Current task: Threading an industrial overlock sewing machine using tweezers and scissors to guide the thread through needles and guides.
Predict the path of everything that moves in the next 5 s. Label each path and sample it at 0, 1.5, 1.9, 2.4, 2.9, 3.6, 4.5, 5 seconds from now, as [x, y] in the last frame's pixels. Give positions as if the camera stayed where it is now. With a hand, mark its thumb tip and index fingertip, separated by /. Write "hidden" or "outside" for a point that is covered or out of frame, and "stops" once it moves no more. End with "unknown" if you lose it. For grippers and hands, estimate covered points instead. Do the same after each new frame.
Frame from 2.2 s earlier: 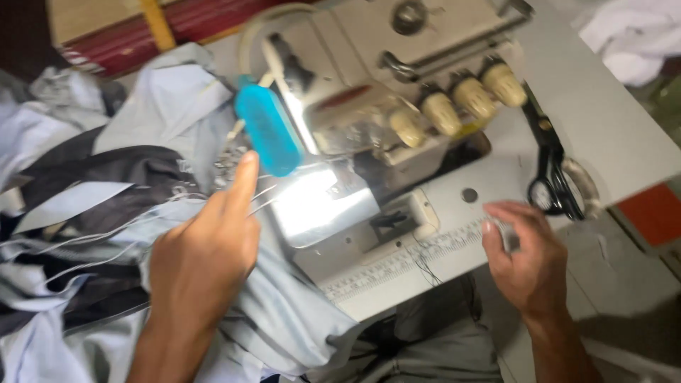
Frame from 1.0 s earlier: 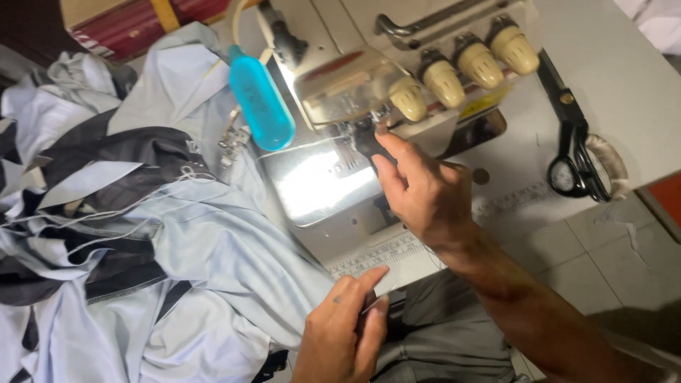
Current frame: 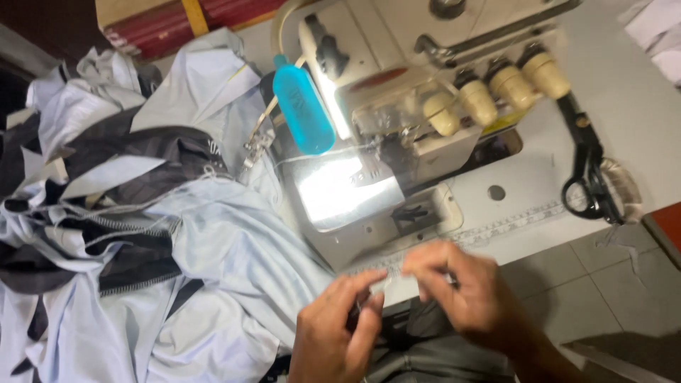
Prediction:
curved metal tweezers: hidden [441, 220] [441, 208] [435, 202] [431, 204] [435, 204] [434, 206] [444, 204]
left hand: [377, 296]/[383, 272] [413, 206]/[372, 172] [365, 146]/[359, 149] [355, 152]/[358, 152] [352, 153]/[352, 152] [345, 158]/[346, 157] [365, 153]/[360, 158] [356, 157]/[334, 150]
right hand: [418, 270]/[407, 274] [435, 190]/[424, 192] [433, 181]/[427, 181] [427, 175]/[420, 177] [423, 177]/[417, 180] [426, 178]/[420, 179] [425, 179]/[419, 179] [432, 178]/[428, 178]

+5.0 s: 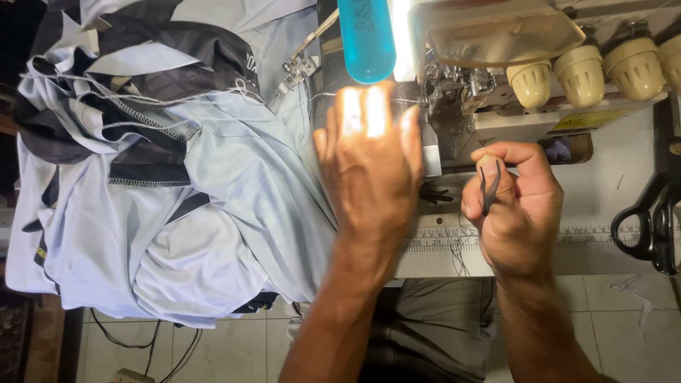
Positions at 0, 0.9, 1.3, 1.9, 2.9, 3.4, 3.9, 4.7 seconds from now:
curved metal tweezers: [488, 191] [444, 214] [451, 208] [446, 201] [437, 214] [451, 182] [512, 159] [473, 113]
thin dark sewing thread: hidden [435, 176] [460, 157] [456, 137] hidden hidden hidden hidden
left hand: [407, 110]/[386, 95] [386, 164]/[420, 128] [440, 134]/[449, 135] [441, 126]/[453, 120] [443, 132]/[463, 120] [426, 147]/[442, 139] [415, 158]/[438, 149] [423, 150]/[438, 145]
right hand: [487, 159]/[480, 158] [463, 181]/[454, 180] [468, 176]/[459, 175] [468, 161]/[462, 153] [454, 175]/[451, 172] [481, 141]/[462, 101] [506, 187]/[494, 149] [471, 133]/[480, 139]

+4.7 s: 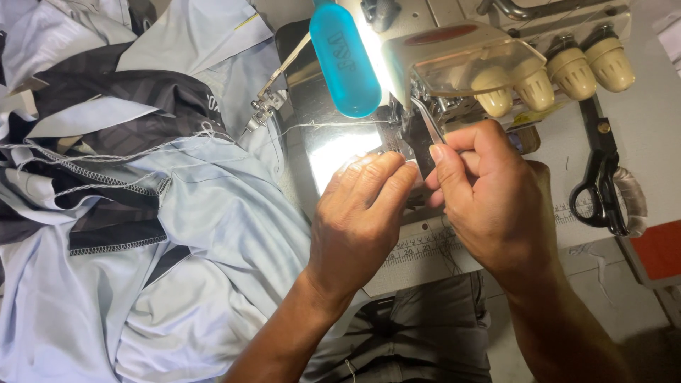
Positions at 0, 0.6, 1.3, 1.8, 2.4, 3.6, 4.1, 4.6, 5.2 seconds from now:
curved metal tweezers: [435, 132] [412, 143] [402, 148] [418, 176] [485, 199] [507, 205] [501, 208] [514, 221] [545, 262]
thin dark sewing thread: hidden hidden hidden hidden [419, 192] [420, 184] [420, 188] [424, 192] [458, 250]
left hand: [401, 175]/[413, 168] [386, 176]/[402, 171] [371, 173]/[388, 171] [373, 165]/[386, 172] [421, 208]/[423, 201] [389, 156]/[406, 102] [388, 156]/[406, 99] [394, 161]/[406, 94] [445, 243]/[463, 227]
right hand: [438, 150]/[446, 154] [435, 150]/[444, 159] [430, 151]/[437, 166] [453, 182]/[461, 175] [433, 197]/[428, 189] [433, 212]/[428, 211] [429, 215]/[425, 213] [432, 218]/[428, 218] [471, 265]/[466, 263]

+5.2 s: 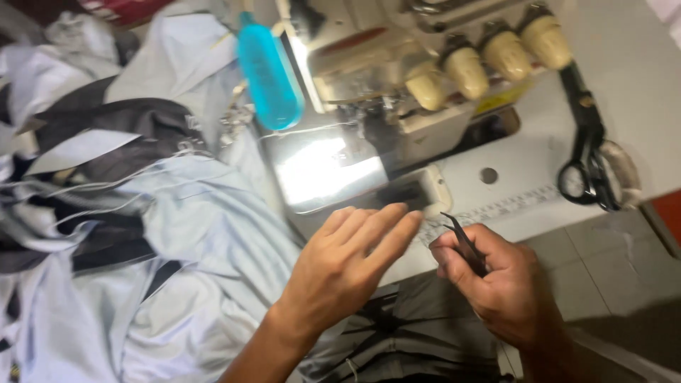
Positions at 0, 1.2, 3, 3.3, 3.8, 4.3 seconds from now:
large black scissors: [588, 123] [588, 123] [436, 335] [554, 268] [599, 129] [588, 129]
curved metal tweezers: [468, 249] [543, 175] [501, 186] [501, 186] [501, 186] [515, 174]
thin dark sewing thread: [430, 240] hidden [406, 239] hidden hidden hidden
left hand: [393, 237]/[413, 219] [385, 287]/[385, 286] [398, 240]/[398, 246] [391, 243]/[391, 249] [382, 265]/[384, 262] [381, 279]/[384, 274]
right hand: [443, 254]/[440, 252] [510, 176]/[521, 154] outside/[464, 372] [546, 326]/[537, 338] [596, 174]/[610, 144] [509, 185]/[521, 166]

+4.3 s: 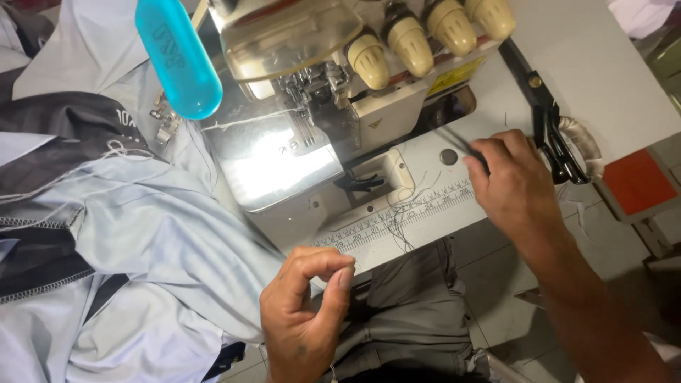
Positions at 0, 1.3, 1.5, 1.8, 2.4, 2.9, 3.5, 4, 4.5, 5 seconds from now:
curved metal tweezers: [470, 151] [328, 293] [313, 296] [268, 293] [145, 220] [203, 267] outside [18, 164] [118, 134] [147, 136]
left hand: [344, 270]/[347, 265] [343, 272]/[349, 264] [341, 275]/[348, 268] [324, 278]/[320, 245] [319, 218]/[336, 190] [301, 236]/[318, 219] [271, 180]/[264, 169] [275, 160]/[262, 140] [242, 155]/[249, 140] [236, 160]/[249, 143]
right hand: [470, 164]/[480, 144] [412, 281]/[400, 258] [409, 279]/[400, 260] [410, 268]/[403, 246] [389, 213]/[398, 217] [408, 247]/[394, 226] [327, 183]/[361, 207] [297, 114]/[314, 129] [307, 101]/[319, 125] [317, 98]/[324, 121]

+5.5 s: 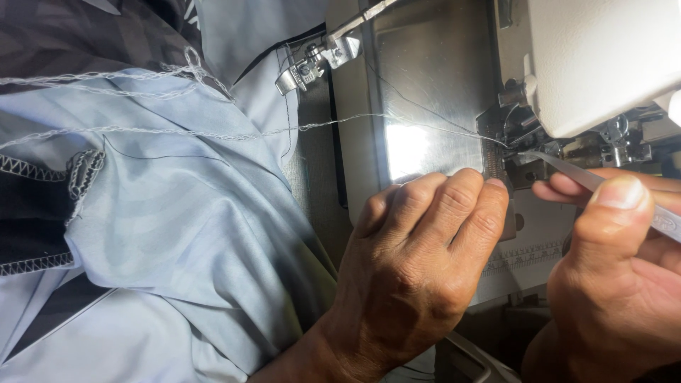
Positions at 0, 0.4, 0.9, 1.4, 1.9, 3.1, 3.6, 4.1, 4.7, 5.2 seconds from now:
curved metal tweezers: [606, 190] [603, 190] [624, 239] [625, 250] [618, 196] [596, 180] [594, 176] [590, 172] [519, 174] [442, 175]
left hand: [487, 213]/[496, 185] [486, 210]/[495, 183] [517, 182]/[522, 161] [491, 202]/[502, 219] [478, 185]/[484, 206] [479, 183]/[480, 211] [479, 183]/[478, 214] [478, 182]/[477, 215] outside/[582, 296] [400, 204]/[457, 133]
right hand: [615, 173]/[556, 192] [613, 176]/[552, 193] [656, 240]/[590, 231] [662, 248]/[574, 248] [643, 188]/[582, 200] [624, 179]/[565, 189] [620, 176]/[564, 183] [614, 172]/[565, 180] [603, 322]/[585, 314] [542, 271]/[547, 252]

